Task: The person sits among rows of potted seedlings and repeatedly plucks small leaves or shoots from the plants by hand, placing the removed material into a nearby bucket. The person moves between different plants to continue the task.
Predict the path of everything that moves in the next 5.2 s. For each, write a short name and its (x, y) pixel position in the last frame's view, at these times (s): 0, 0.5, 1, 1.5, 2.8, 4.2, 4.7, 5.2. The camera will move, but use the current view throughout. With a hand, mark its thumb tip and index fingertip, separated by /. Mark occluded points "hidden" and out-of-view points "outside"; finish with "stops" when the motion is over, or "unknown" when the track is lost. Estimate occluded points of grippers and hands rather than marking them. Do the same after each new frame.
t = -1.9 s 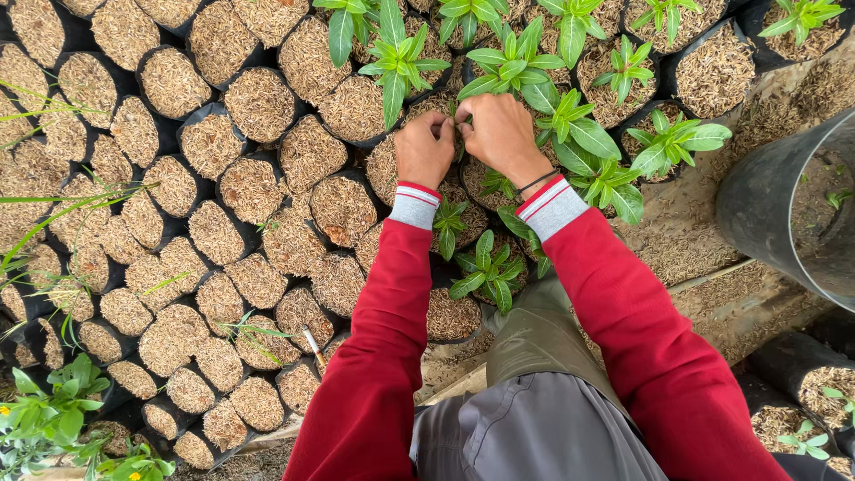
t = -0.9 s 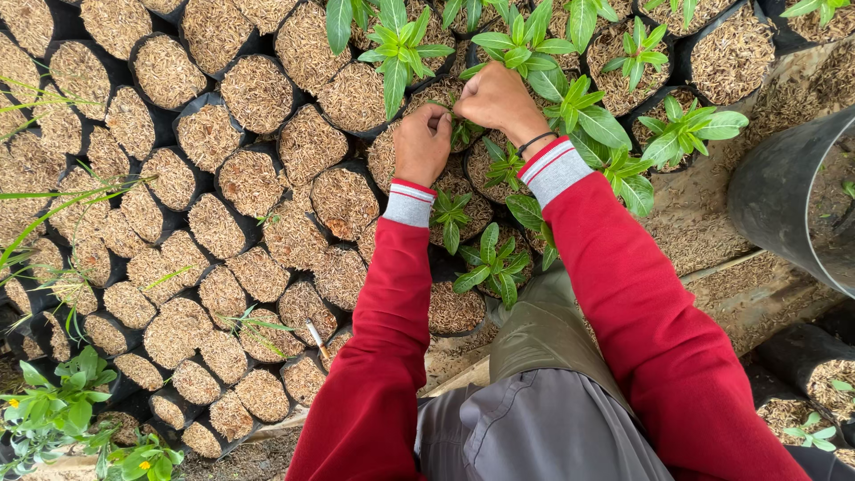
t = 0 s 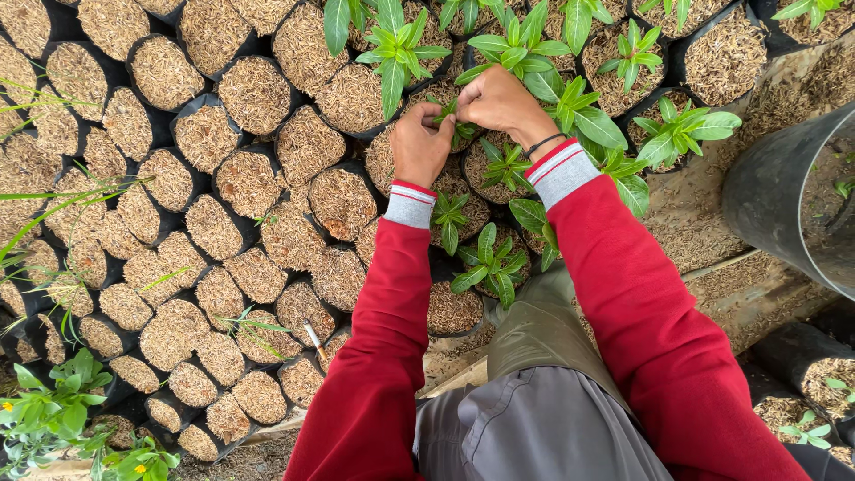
left hand: (450, 118)/(439, 112) (445, 123)/(440, 111) (447, 125)/(438, 107) (449, 126)/(439, 109) (446, 119)/(435, 109) (402, 67)/(401, 69) (374, 7)/(383, 15) (391, 44)/(397, 53)
right hand: (462, 118)/(459, 113) (465, 108)/(457, 104) (458, 111)/(453, 105) (462, 118)/(457, 112) (471, 122)/(465, 119) (795, 66)/(795, 28) (422, 48)/(386, 40) (418, 38)/(391, 33)

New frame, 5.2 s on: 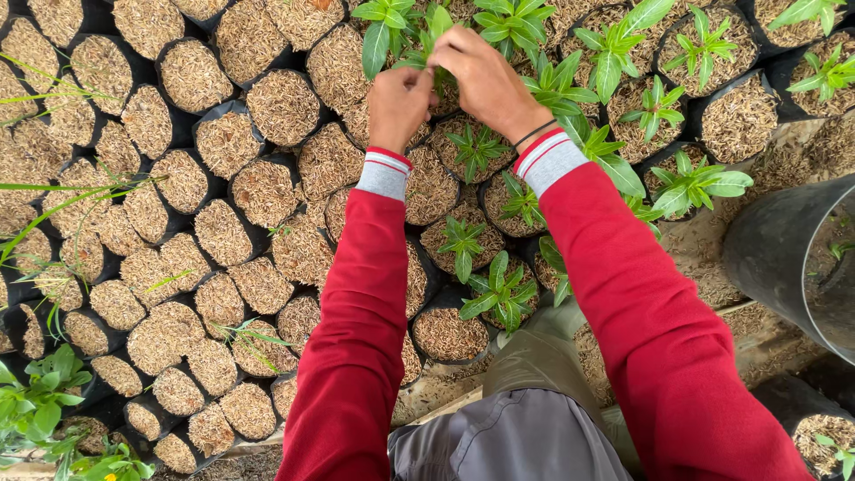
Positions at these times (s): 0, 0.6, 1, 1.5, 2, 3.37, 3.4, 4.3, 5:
left hand: (429, 71)/(432, 79) (429, 90)/(429, 88) (428, 80)/(428, 85) (408, 76)/(411, 74) (432, 89)/(431, 77) (427, 78)/(428, 70) (424, 75)/(426, 70) (440, 85)/(435, 77) (439, 84)/(436, 74)
right hand: (459, 71)/(434, 63) (444, 81)/(438, 73) (444, 82)/(443, 75) (477, 47)/(472, 44) (430, 84)/(421, 79) (460, 58)/(460, 63) (470, 48)/(468, 56) (456, 89)/(459, 83) (457, 75)/(460, 91)

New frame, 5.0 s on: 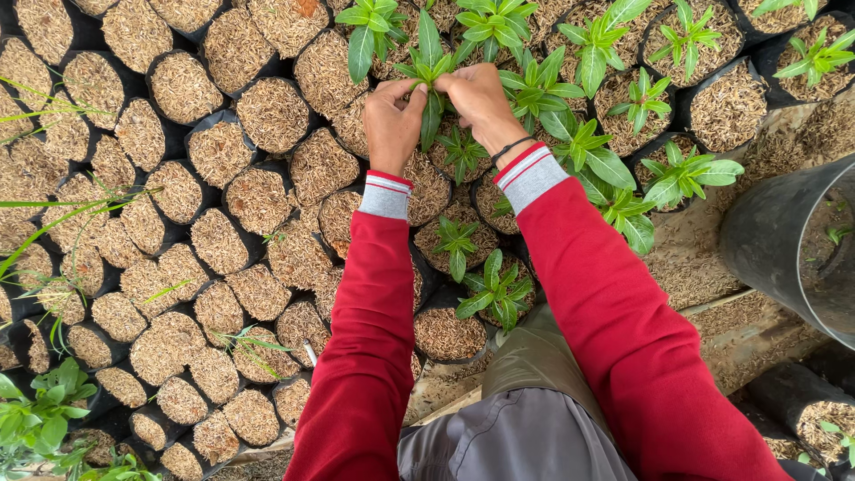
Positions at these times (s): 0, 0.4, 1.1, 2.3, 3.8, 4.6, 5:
left hand: (423, 89)/(419, 80) (418, 87)/(415, 80) (426, 75)/(422, 87) (424, 82)/(426, 87) (435, 139)/(438, 133) (416, 86)/(397, 67) (420, 93)/(419, 92)
right hand: (440, 80)/(443, 95) (442, 76)/(445, 88) (442, 82)/(440, 79) (445, 84)/(456, 91) (441, 70)/(439, 66) (432, 89)/(433, 85) (433, 84)/(433, 83)

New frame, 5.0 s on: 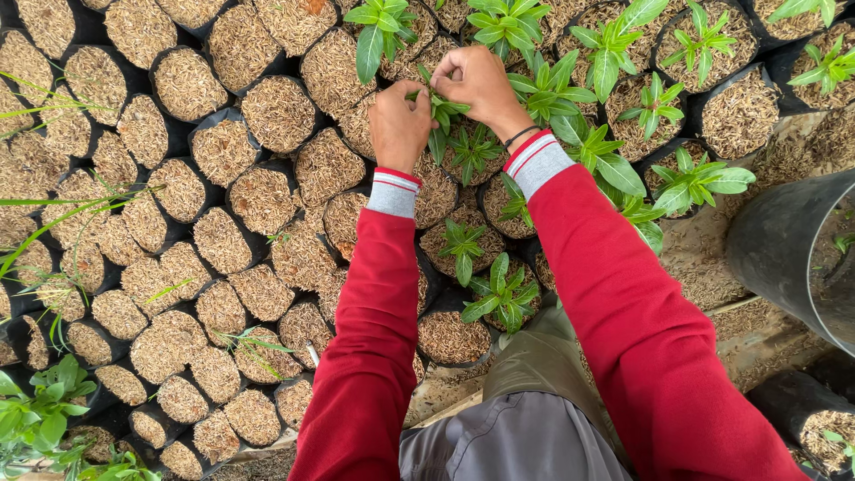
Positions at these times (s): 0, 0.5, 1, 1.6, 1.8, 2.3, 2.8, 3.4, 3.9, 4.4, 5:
white cigarette with tan filter: (314, 354) (314, 354) (314, 354) (314, 354) (314, 354) (314, 354) (351, 358) (341, 327) (338, 371) (324, 376) (298, 387)
left hand: (425, 91)/(424, 91) (407, 85)/(403, 81) (434, 181)/(438, 175) (442, 341)/(435, 342) (384, 379)/(377, 373) (377, 376)/(349, 380) (362, 379)/(346, 385) (346, 360)/(333, 361) (345, 386)/(328, 386) (310, 378)/(305, 365) (304, 420)/(289, 410)
right hand: (437, 83)/(438, 82) (477, 43)/(470, 42) outside outside outside (795, 367)/(768, 317) (783, 345)/(752, 309) (772, 324)/(736, 272) (680, 356)/(657, 330) (684, 364)/(641, 341) (662, 401)/(623, 360)

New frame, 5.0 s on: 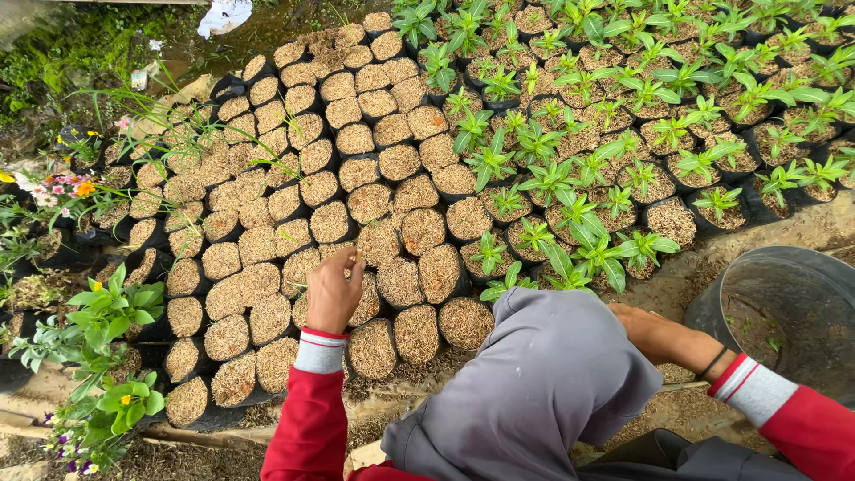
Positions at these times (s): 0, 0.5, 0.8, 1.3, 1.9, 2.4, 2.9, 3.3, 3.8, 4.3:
white cigarette with tan filter: (355, 257) (504, 461) hidden hidden hidden (277, 186) (294, 220) (305, 243) (318, 268) (338, 338)
left hand: (360, 258)/(354, 248) (448, 454)/(470, 428) (509, 480)/(541, 464) outside/(547, 478) (490, 471)/(529, 435) (290, 172)/(290, 165) (333, 265)/(329, 256) (282, 209)/(280, 205) (324, 279)/(316, 276) (339, 349)/(333, 353)
right hand: (609, 358)/(580, 325) (603, 346)/(586, 314) (611, 338)/(594, 308) (612, 349)/(584, 317) (606, 335)/(588, 307) (612, 322)/(593, 299) (615, 296)/(594, 280) (625, 249)/(613, 235) (579, 206)/(567, 196) (553, 223)/(538, 214)

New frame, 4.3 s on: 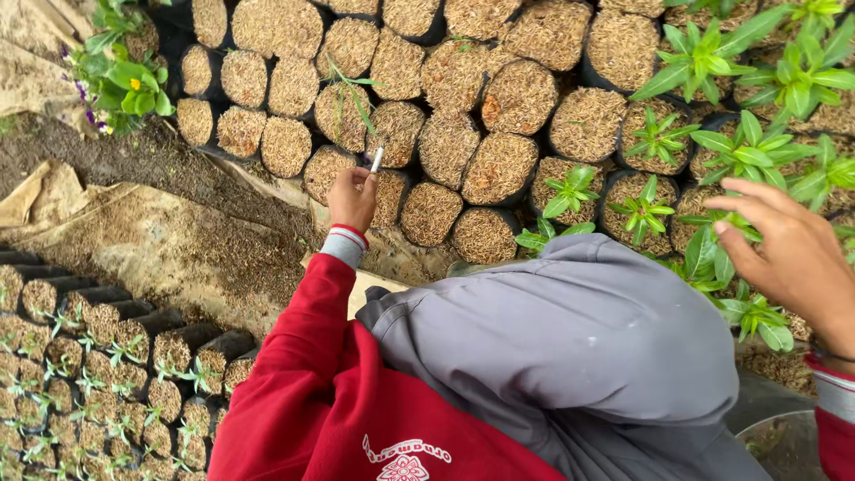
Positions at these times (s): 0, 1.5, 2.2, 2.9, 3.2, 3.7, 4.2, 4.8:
left hand: (372, 174)/(364, 175) outside outside outside outside outside outside outside
right hand: (716, 227)/(708, 199) outside outside outside outside outside outside outside

